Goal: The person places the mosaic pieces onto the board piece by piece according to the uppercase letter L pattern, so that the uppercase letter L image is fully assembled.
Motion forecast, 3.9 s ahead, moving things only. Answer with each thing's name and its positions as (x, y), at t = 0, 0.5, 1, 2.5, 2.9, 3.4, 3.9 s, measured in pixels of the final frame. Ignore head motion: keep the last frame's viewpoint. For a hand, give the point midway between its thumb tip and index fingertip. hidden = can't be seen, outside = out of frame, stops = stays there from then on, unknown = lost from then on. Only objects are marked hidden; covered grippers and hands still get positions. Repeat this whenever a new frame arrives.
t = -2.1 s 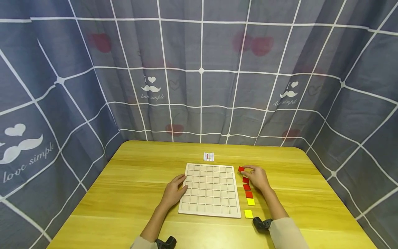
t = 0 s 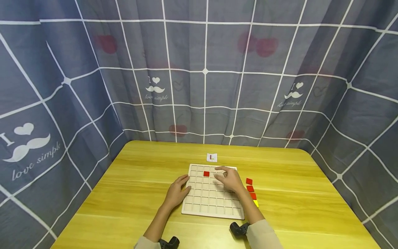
red square tile: (249, 181) (249, 181) (249, 181) (208, 179) stops
right hand: (214, 174) (243, 174) (251, 182) (207, 180) (206, 181) (209, 181) (234, 182)

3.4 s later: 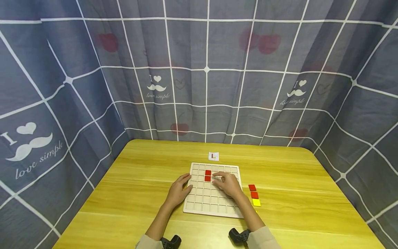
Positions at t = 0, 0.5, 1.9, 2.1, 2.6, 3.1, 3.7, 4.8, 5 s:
red square tile: (252, 187) hidden (250, 181) (241, 179) (215, 183) (207, 184) stops
right hand: (211, 180) (236, 181) (252, 183) (242, 181) (215, 185) (207, 186) (207, 187) (255, 188) (257, 193)

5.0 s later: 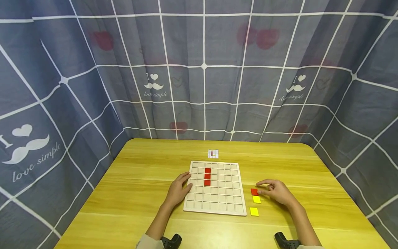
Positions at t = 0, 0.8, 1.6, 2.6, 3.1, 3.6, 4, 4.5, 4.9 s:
red square tile: (254, 192) (254, 188) (222, 187) (206, 189) stops
yellow square tile: (256, 199) (256, 199) (256, 199) (256, 199) (256, 199) (256, 199) (256, 199) (249, 192) (229, 189)
right hand: (257, 190) (255, 190) (222, 191) (207, 192) (223, 192) (257, 197) (258, 202) (250, 195) (230, 191)

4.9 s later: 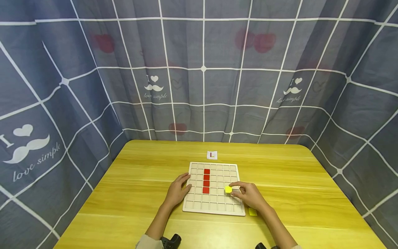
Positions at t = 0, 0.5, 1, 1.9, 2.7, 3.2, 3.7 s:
yellow square tile: (228, 190) (214, 189) stops
yellow square tile: (252, 212) (252, 212) (252, 212) (252, 212) (252, 210) (252, 211) (243, 191)
right hand: (229, 192) (214, 191) (214, 193) (248, 206) (250, 212) (254, 214) (244, 194)

